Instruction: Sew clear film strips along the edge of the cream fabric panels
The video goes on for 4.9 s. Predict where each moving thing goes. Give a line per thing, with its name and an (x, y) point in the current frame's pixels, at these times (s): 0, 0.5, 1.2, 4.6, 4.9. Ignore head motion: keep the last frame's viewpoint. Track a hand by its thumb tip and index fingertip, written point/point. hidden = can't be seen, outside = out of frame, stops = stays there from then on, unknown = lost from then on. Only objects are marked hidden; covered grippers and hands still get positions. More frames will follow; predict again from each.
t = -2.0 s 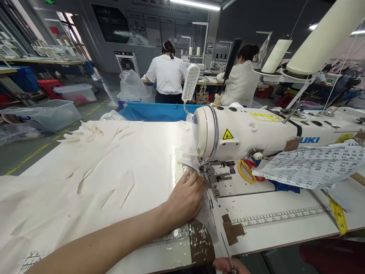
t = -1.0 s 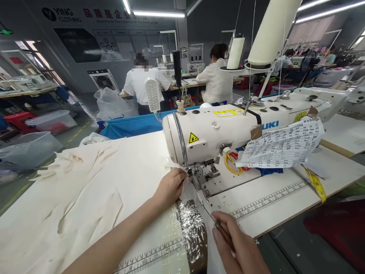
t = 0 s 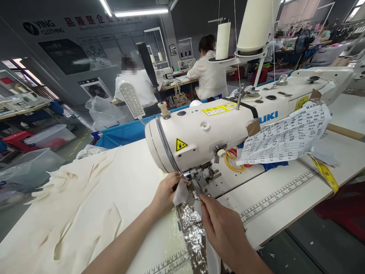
sheer white fabric panel: (199, 212) (200, 211) (199, 211) (207, 245) (203, 244)
metal tweezers: (197, 195) (197, 194) (196, 192) (227, 241) (216, 228)
left hand: (185, 182)/(188, 185) (185, 183)/(188, 184) (186, 184)/(187, 182) (183, 196)/(193, 188) (184, 197)/(194, 189)
right hand: (204, 206)/(198, 195) (206, 208)/(199, 197) (205, 206)/(198, 195) (225, 246)/(214, 232) (217, 235)/(206, 222)

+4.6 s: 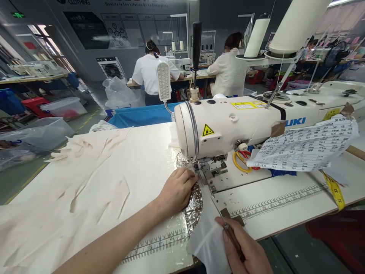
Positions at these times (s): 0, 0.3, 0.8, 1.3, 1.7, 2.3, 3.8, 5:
sheer white fabric panel: (208, 228) (204, 226) (196, 219) (194, 220) (196, 198) stops
metal tweezers: (227, 228) (219, 215) (207, 208) (207, 222) (205, 186) (204, 185) (203, 185) (205, 187)
left hand: (190, 182)/(200, 178) (191, 183)/(200, 178) (190, 182)/(199, 174) (191, 172)/(194, 175) (192, 168)/(194, 174) (193, 169)/(194, 173) (192, 168)/(195, 172) (189, 174)/(197, 175)
right hand: (225, 232)/(216, 219) (219, 222)/(210, 209) (210, 215)/(200, 202) (209, 229)/(200, 210) (213, 196)/(206, 187) (212, 194)/(205, 185) (210, 194)/(205, 185) (212, 200)/(208, 186)

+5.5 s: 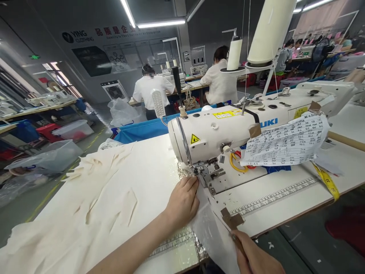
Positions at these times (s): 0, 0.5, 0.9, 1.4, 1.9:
sheer white fabric panel: (210, 227) (210, 224) (210, 224) (209, 219) (204, 212)
metal tweezers: (211, 201) (217, 213) (223, 225) (216, 218) (210, 209)
left hand: (196, 193)/(201, 181) (197, 196)/(201, 181) (197, 198)/(202, 182) (200, 205)/(204, 188) (197, 197)/(200, 182)

